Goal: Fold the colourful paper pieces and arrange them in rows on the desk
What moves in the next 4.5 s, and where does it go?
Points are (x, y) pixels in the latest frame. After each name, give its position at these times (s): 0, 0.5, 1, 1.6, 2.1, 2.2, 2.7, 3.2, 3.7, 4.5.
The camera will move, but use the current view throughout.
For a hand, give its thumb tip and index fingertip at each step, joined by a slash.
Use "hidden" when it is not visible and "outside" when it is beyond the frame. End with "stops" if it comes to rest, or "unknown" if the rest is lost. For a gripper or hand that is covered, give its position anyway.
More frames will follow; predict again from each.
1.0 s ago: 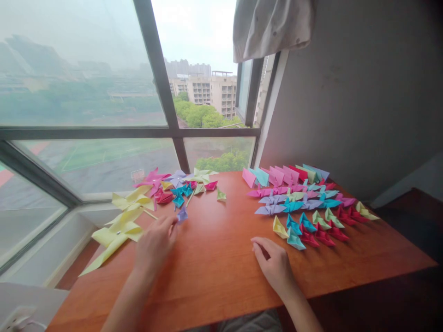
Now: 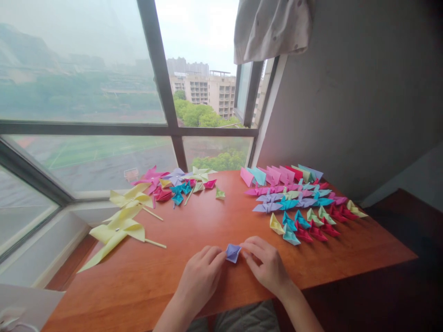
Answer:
lavender paper boat: (233, 254) (232, 253) (293, 223) (345, 227) stops
light green paper boat: (220, 194) (220, 194) (220, 194) (220, 194) (220, 194) (220, 194) (220, 194) (220, 194) (226, 193) (239, 248)
left hand: (218, 263)/(229, 259) (217, 259)/(227, 245) (218, 256)/(223, 259) (219, 255)/(223, 258) (219, 255)/(223, 257) (218, 255)/(223, 257) (213, 250)/(219, 248) (218, 206)/(220, 203) (224, 198)/(223, 201) (225, 250)/(232, 251)
right hand: (247, 253)/(239, 249) (246, 256)/(242, 260) (308, 236)/(305, 234) (357, 236)/(355, 234) (354, 235)/(351, 231) (354, 236)/(353, 230) (318, 233)/(315, 225) (252, 243)/(244, 239) (253, 242)/(246, 241) (253, 242)/(248, 241)

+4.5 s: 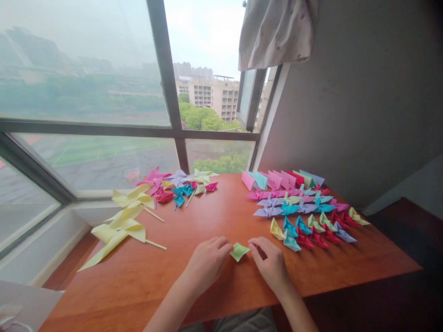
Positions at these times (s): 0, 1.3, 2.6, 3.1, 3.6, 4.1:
light green paper boat: (239, 252) (364, 223) (357, 231) stops
blue paper boat: (179, 201) (179, 201) (179, 201) (181, 198) (205, 204) (237, 242)
left hand: (225, 253)/(232, 255) (219, 244)/(225, 242) (214, 234)/(218, 232) (181, 204)/(180, 205) (193, 209)/(197, 210) (222, 238)/(228, 242)
right hand: (253, 246)/(248, 246) (379, 235)/(376, 233) (306, 229)/(304, 222) (249, 246)/(243, 245) stops

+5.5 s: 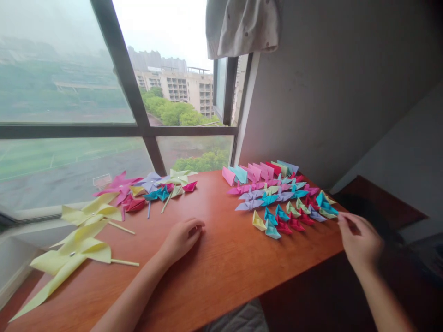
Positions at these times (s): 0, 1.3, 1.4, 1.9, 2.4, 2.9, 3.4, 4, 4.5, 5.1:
blue paper boat: (326, 205) (335, 209) stops
red paper boat: (136, 205) (136, 205) (136, 205) (136, 205) (136, 205) (137, 205) (139, 205) (140, 207) (155, 212) (175, 220)
left hand: (202, 229)/(205, 230) (201, 229)/(205, 229) (201, 229)/(205, 229) (202, 228)/(205, 229) (194, 225)/(200, 223) (143, 200)/(145, 198) (139, 208)/(142, 199) (141, 207)/(143, 203) unknown
right hand: (340, 218)/(339, 215) (346, 216)/(345, 211) (345, 216)/(345, 211) (342, 216)/(342, 211) (320, 209)/(321, 201) (226, 239)/(219, 233) (229, 237)/(222, 231) stops

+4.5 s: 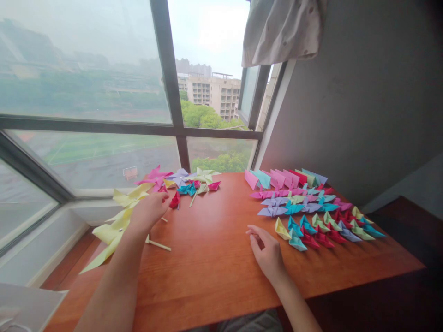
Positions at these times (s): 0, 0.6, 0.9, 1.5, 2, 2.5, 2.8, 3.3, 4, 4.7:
red paper boat: (186, 204) (203, 213) (232, 240) (259, 243) (295, 253) (297, 253) (297, 256) (299, 255) (300, 258) (301, 258)
right hand: (254, 238)/(248, 229) (252, 237)/(246, 230) (242, 248)/(239, 240) (268, 254)/(263, 254) (305, 268)/(302, 264) (306, 267)/(303, 261) (307, 269)/(303, 263) (308, 271)/(305, 266) (311, 275)/(308, 268) (246, 250)/(239, 247)

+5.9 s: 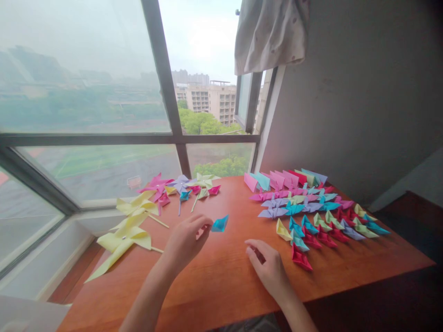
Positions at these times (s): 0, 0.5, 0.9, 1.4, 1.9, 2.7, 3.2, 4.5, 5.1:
blue paper boat: (220, 224) (234, 260) (235, 253) (316, 250) (316, 255) stops
left hand: (207, 227)/(212, 228) (222, 263)/(228, 264) (218, 257)/(225, 250) (218, 261)/(225, 258) (218, 260)/(225, 259) (218, 262)/(225, 261) (220, 262)/(226, 262) (218, 260)/(225, 258) (179, 199)/(182, 196)
right hand: (251, 249)/(245, 246) (246, 255)/(242, 256) (248, 254)/(245, 258) (330, 265)/(330, 261) (329, 269)/(330, 266) (304, 268)/(301, 259) (315, 274)/(314, 266) (285, 270)/(280, 265) (251, 261)/(244, 259)

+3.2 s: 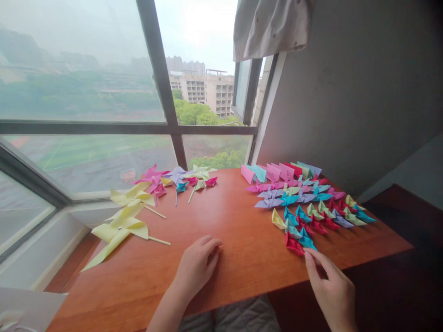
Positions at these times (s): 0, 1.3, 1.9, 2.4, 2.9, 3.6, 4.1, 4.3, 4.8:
blue paper boat: (181, 187) (181, 187) (181, 187) (181, 188) (217, 227) (231, 244) (322, 234) (323, 240) (320, 239)
left hand: (216, 250)/(222, 250) (215, 248)/(221, 246) (175, 191)/(178, 188) (176, 191)/(179, 189) (206, 227)/(211, 224) (213, 247)/(220, 239) (215, 248)/(222, 246) stops
right hand: (307, 258)/(306, 252) (279, 256)/(274, 251) (246, 248)/(240, 247) (241, 255)/(235, 253) (241, 245)/(235, 241) (243, 245)/(239, 245) (336, 245)/(336, 243) (337, 248)/(336, 245) (329, 247)/(329, 243)

